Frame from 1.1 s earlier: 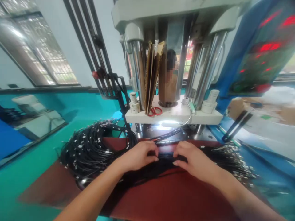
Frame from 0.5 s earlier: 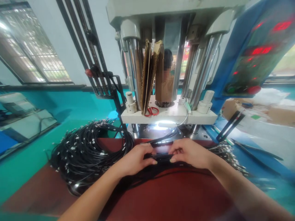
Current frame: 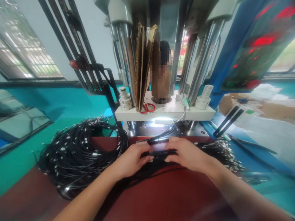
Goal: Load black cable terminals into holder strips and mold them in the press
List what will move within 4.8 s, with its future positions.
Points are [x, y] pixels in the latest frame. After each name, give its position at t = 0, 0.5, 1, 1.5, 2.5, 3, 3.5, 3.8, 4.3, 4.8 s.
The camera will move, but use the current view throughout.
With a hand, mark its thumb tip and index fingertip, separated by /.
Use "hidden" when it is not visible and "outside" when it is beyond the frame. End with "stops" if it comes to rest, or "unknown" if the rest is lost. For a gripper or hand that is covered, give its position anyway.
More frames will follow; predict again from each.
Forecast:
bunch of black cables: hidden hidden hidden hidden [161, 157] [168, 156] [157, 142] [149, 133] [161, 131] [157, 131]
left hand: [152, 157]/[151, 158] [151, 152]/[152, 152] [154, 163]/[150, 162] [153, 163]/[151, 162] [154, 161]/[154, 160] [155, 164]/[151, 168] unknown
right hand: [167, 159]/[166, 156] [167, 152]/[167, 152] [169, 162]/[169, 158] [168, 160]/[169, 158] [167, 160]/[168, 157] [196, 157]/[193, 155] outside [173, 129]/[168, 113] [170, 91]/[169, 87] [165, 95]/[167, 80]

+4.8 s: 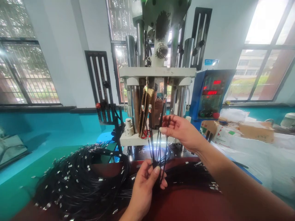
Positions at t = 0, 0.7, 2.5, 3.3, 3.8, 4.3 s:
bunch of black cables: [158, 150] [166, 153] [179, 187] [185, 194] [177, 207] [177, 210]
left hand: [158, 167]/[156, 165] [163, 172]/[166, 169] outside/[182, 220] [191, 191]/[191, 191] [183, 200]/[180, 196] [187, 203]/[182, 204]
right hand: [162, 130]/[162, 121] [159, 129]/[158, 126] [171, 157]/[175, 163] [179, 163]/[176, 168] [177, 162]/[175, 159] unknown

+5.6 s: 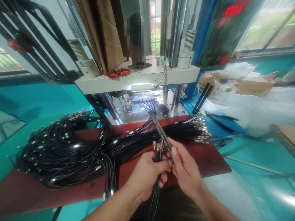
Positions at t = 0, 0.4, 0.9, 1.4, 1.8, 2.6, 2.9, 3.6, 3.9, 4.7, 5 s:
metal holder strip: [162, 135] [171, 139] [171, 137] [169, 138] [171, 138] [171, 139] [171, 140] [169, 140] [169, 141] [169, 143] [167, 144]
left hand: [175, 159]/[171, 164] [164, 150]/[162, 150] [172, 153]/[168, 161] [175, 155]/[169, 162] [170, 151]/[168, 154] [161, 145]/[163, 147] [168, 151]/[166, 155] [174, 152]/[170, 158] [174, 152]/[169, 157] [169, 151]/[169, 159] [169, 151]/[169, 160]
right hand: [173, 151]/[168, 141] [182, 145]/[175, 140] [180, 145]/[173, 140] [179, 146]/[171, 141] [181, 146]/[174, 141] [182, 147]/[174, 142] [181, 147]/[174, 141] [179, 147]/[172, 142] [176, 149]/[171, 142] [179, 148]/[171, 143] [176, 149]/[169, 144]

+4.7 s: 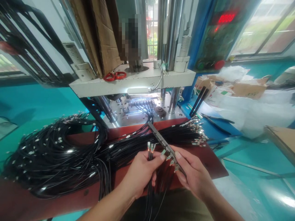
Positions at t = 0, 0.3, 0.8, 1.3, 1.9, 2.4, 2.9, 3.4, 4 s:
bunch of black cables: [153, 169] [154, 170] [153, 170] [152, 172] [156, 175] stops
left hand: [166, 155]/[166, 163] [166, 155]/[166, 164] [165, 153]/[164, 164] [151, 146]/[155, 148] [163, 151]/[160, 157] [163, 152]/[159, 158] [156, 148]/[155, 149] [148, 144]/[147, 149] [153, 148]/[151, 153]

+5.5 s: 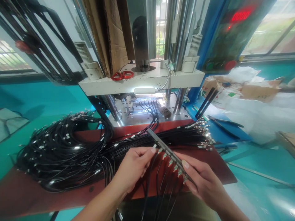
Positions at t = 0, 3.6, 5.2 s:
metal holder strip: [170, 154] [163, 166] [162, 166]
metal holder strip: [146, 103] [140, 123] [146, 127]
bunch of black cables: [162, 180] [165, 181] [164, 194]
right hand: [182, 160]/[173, 153] [152, 121]/[156, 124] [217, 177]/[209, 164]

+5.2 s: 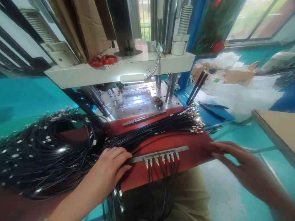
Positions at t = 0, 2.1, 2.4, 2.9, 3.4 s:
metal holder strip: [158, 154] [135, 95] hidden hidden hidden
bunch of black cables: [162, 178] [144, 113] [141, 115] [140, 117] [141, 118]
left hand: [129, 166]/[133, 159] [125, 97]/[124, 95] [124, 98]/[129, 96] [122, 100]/[129, 94] [126, 100]/[132, 94]
right hand: [208, 155]/[200, 145] [145, 90]/[146, 92] [137, 100]/[137, 98] [137, 100]/[134, 100] [138, 98]/[138, 102]

